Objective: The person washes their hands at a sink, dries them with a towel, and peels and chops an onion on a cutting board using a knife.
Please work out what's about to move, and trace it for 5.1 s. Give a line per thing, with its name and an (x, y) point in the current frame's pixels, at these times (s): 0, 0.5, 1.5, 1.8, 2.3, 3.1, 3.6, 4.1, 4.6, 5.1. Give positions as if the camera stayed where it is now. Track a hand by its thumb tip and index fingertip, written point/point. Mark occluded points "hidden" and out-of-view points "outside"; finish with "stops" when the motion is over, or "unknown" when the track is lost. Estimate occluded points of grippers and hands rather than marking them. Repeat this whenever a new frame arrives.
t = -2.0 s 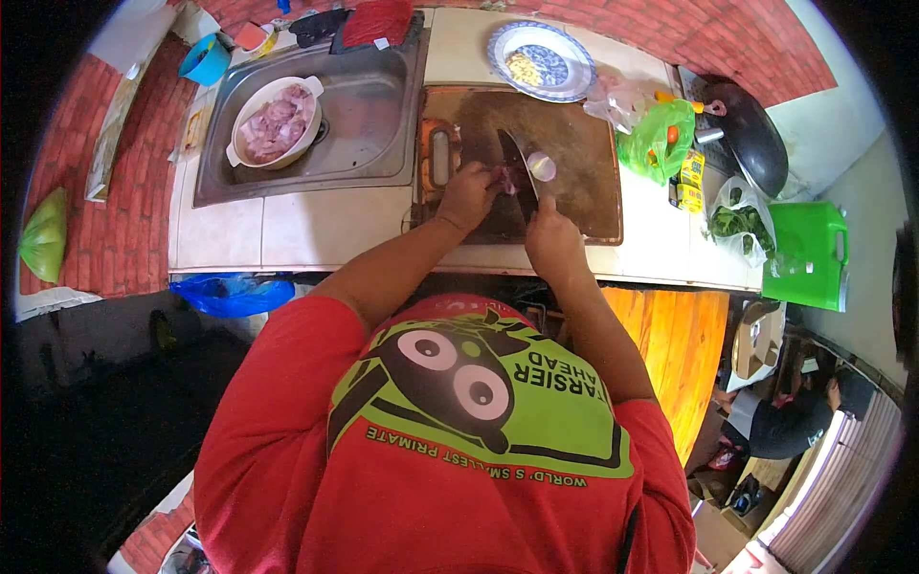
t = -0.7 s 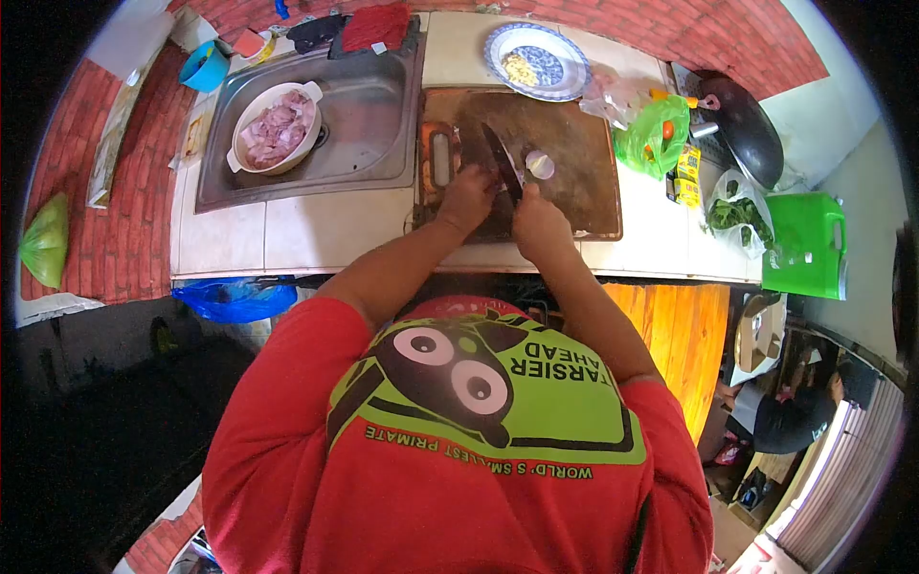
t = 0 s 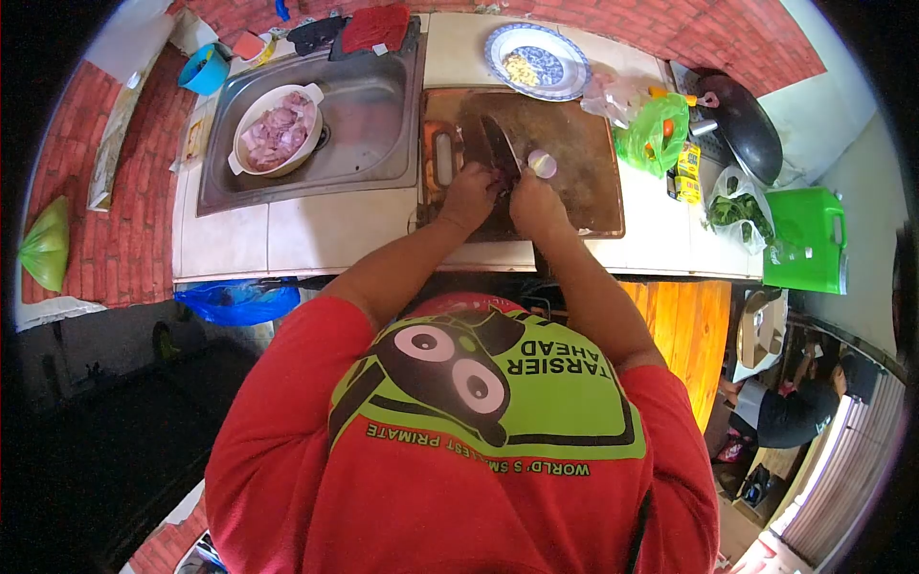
cleaver knife with dark handle: (505, 158) (506, 169) (507, 159) (519, 160) (552, 175) (536, 174) (529, 171) (519, 163) (513, 171) (513, 170)
red onion half: (500, 181) (497, 185) (497, 182) (508, 184) (524, 190) (510, 197) (515, 183) (508, 182) (500, 180) (499, 181)
left hand: (498, 186)/(499, 177) (494, 186)/(495, 178) (492, 183)/(495, 175) (499, 175)/(498, 168) (486, 158)/(480, 155) (492, 211)/(491, 199) (498, 195)/(500, 189) (494, 193)/(496, 190) (489, 192)/(493, 188) (486, 189)/(490, 185)
right hand: (521, 186)/(528, 180) (520, 198)/(528, 194) (518, 186)/(528, 186) (528, 179)/(538, 180) (575, 201)/(578, 195) (550, 199)/(557, 195) (549, 204)/(547, 201) (540, 193)/(541, 186) (534, 197)/(536, 192) (534, 201)/(539, 195)

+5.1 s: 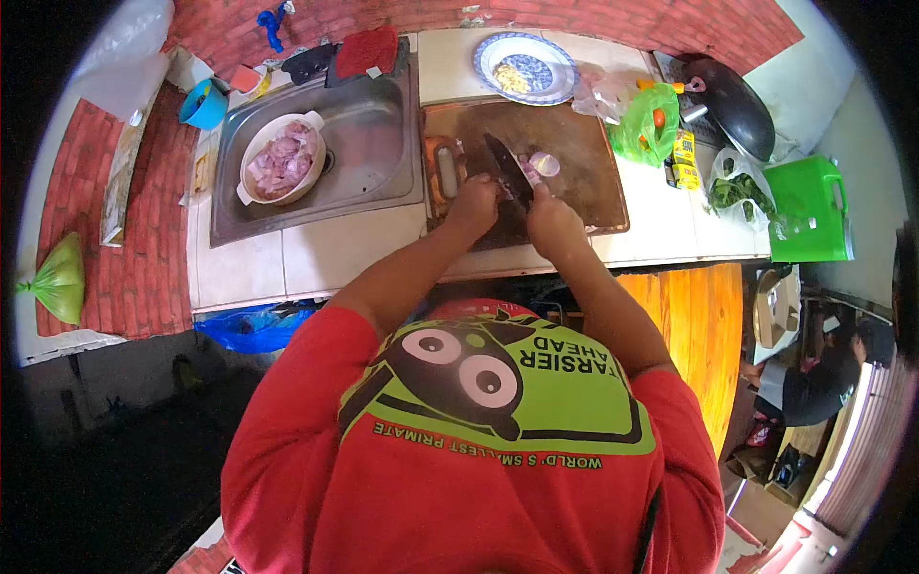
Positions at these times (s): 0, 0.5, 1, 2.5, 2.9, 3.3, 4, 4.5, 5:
cleaver knife with dark handle: (514, 177) (513, 179) (514, 182) (556, 202) (565, 203) (556, 215) (540, 196) (542, 180) (547, 175)
red onion half: (503, 188) (499, 189) (499, 187) (562, 172) (562, 172) (562, 172) (562, 172) (561, 159) (545, 165)
red onion half: (544, 165) (544, 165) (544, 165) (544, 165) (544, 165) (544, 165) (551, 93) (475, 153) (513, 182)
left hand: (491, 197)/(495, 193) (487, 195)/(490, 191) (488, 193)/(488, 189) (561, 231)/(565, 192) (542, 211)/(547, 176) (545, 146)/(546, 130) (568, 107)/(561, 96) (488, 163)/(477, 149) (517, 189)/(514, 166)
right hand: (537, 204)/(541, 198) (535, 205)/(539, 199) (533, 209)/(538, 205) (568, 213)/(571, 204) (586, 221)/(588, 214) (593, 229)/(596, 227) (560, 213)/(569, 211) (559, 198)/(565, 198) (557, 207)/(564, 201)

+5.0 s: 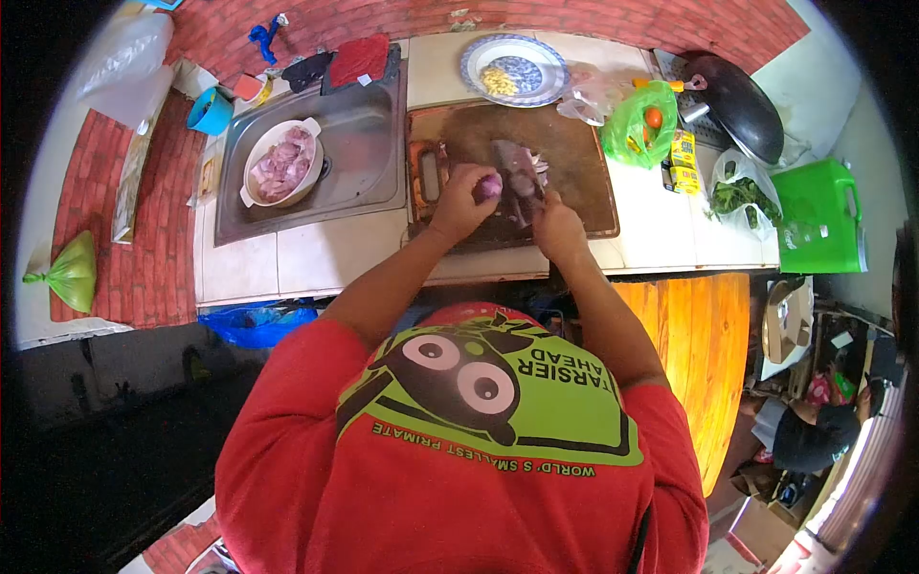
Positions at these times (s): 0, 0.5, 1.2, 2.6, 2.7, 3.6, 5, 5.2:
cleaver knife with dark handle: (521, 179) (521, 199) (520, 204) (510, 207) (508, 202) (503, 201) (493, 196) (490, 201)
red onion half: (488, 187) (491, 188) (488, 184) (483, 188) (481, 189) (479, 189) (472, 193) (470, 195)
left hand: (491, 194)/(488, 171) (487, 194)/(492, 186) (485, 189)/(489, 186) (481, 187)/(478, 182) (481, 189)/(478, 185) (478, 189)/(478, 185) (473, 195)/(470, 190) (472, 195)/(470, 189)
right hand: (531, 212)/(540, 206) (547, 230)/(550, 218) (547, 231)/(550, 227) (536, 226)/(538, 223) (538, 228)/(541, 224) (526, 226)/(531, 215) (515, 223)/(522, 214) (511, 227)/(520, 217)

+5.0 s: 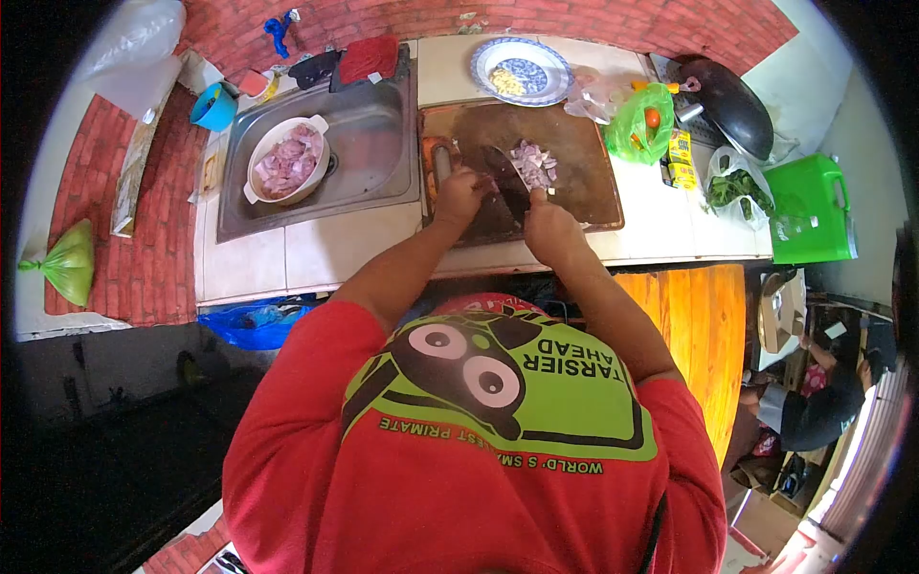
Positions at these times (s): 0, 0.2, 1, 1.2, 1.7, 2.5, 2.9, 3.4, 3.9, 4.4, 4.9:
cleaver knife with dark handle: (511, 187) (509, 191) (550, 178) (561, 179) (527, 191) (514, 165) (519, 175) (504, 161) (511, 168) (504, 155) (519, 164)
left hand: (489, 187)/(486, 182) (488, 186)/(486, 182) (495, 177)/(510, 152) (499, 181)/(520, 174) (501, 181)/(493, 166) (502, 186)/(498, 173) (502, 186)/(495, 176) (498, 190)/(496, 176) (497, 187)/(495, 173) (496, 186)/(495, 173) (503, 183)/(494, 164)
right hand: (533, 212)/(539, 204) (530, 215)/(537, 207) (565, 201)/(573, 193) (584, 212)/(586, 198) (544, 223)/(556, 211) (535, 196)/(540, 187) (539, 205)/(547, 195) (525, 189)/(530, 177) (528, 196)/(538, 189) (519, 180)/(525, 171) (535, 191)/(545, 183)

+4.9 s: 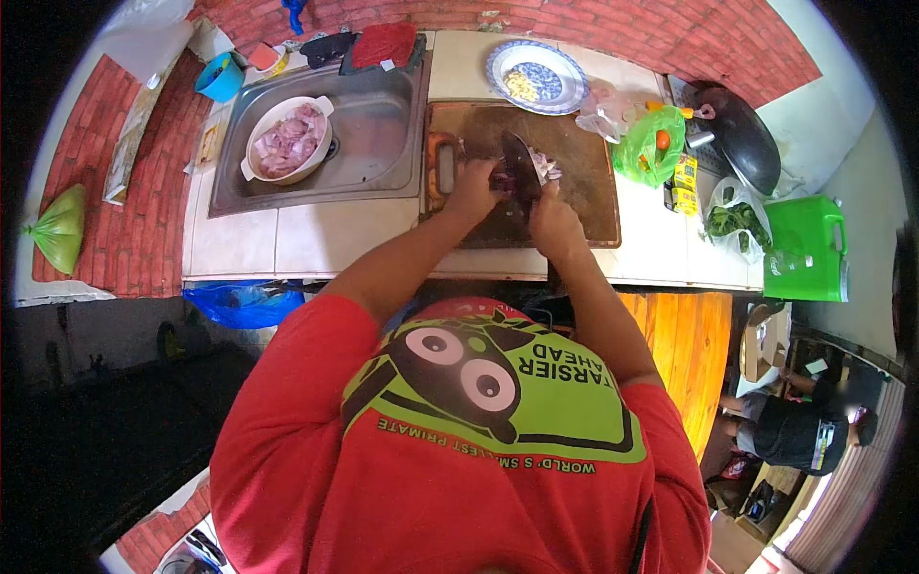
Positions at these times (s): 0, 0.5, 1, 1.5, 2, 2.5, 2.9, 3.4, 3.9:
cleaver knife with dark handle: (524, 174) (513, 169) (513, 182) (516, 169) (540, 211) (578, 212) (579, 180) (574, 172) (560, 155)
left hand: (505, 189)/(499, 169) (500, 195)/(498, 183) (496, 194)/(492, 180) (494, 187)/(493, 181) (546, 214)/(556, 195) (517, 177)/(528, 158) (523, 179)/(527, 159) (542, 174)/(545, 165) (533, 176)/(540, 164)
right hand: (538, 202)/(549, 195) (533, 194)/(538, 185) (528, 212)/(538, 201) (532, 199)/(538, 186) (560, 222)/(558, 209) (617, 243)/(621, 231) (593, 203)/(602, 200) (596, 187)/(596, 186) (576, 180)/(583, 168)

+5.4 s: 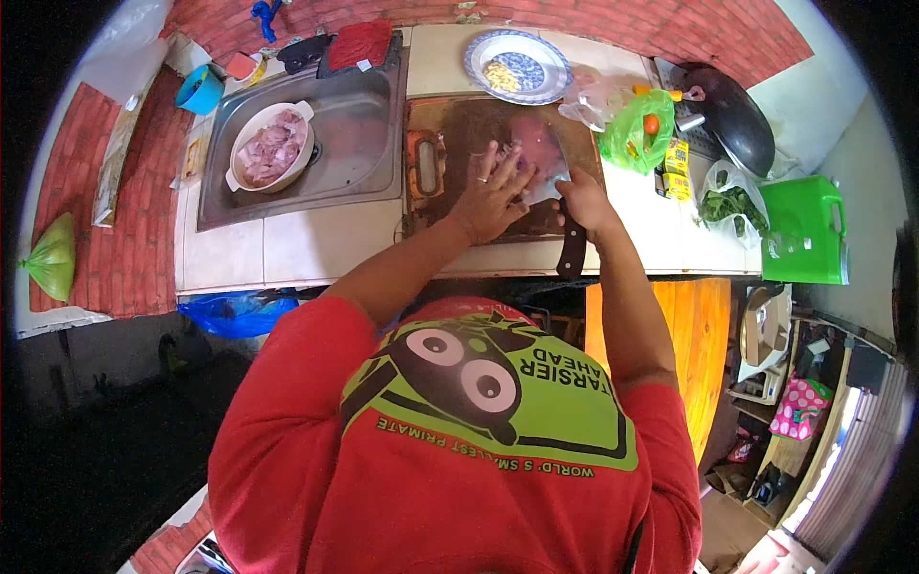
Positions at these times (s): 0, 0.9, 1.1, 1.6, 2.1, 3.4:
cleaver knife with dark handle: (543, 166) (564, 184) (556, 200) (580, 232) (590, 201) (549, 175)
red onion half: (515, 178) (515, 178) (515, 178) (515, 178) (515, 178) (539, 136)
left hand: (526, 206)/(532, 168) (487, 180)/(484, 168) (510, 181)/(516, 169) (535, 205)/(547, 174) (491, 176)/(479, 146) (550, 137)/(549, 127)
right hand: (555, 180)/(553, 178) (585, 232)/(585, 201) (592, 249)/(592, 240) (623, 269)/(618, 259) (610, 236)/(607, 228) (558, 195)/(555, 200)

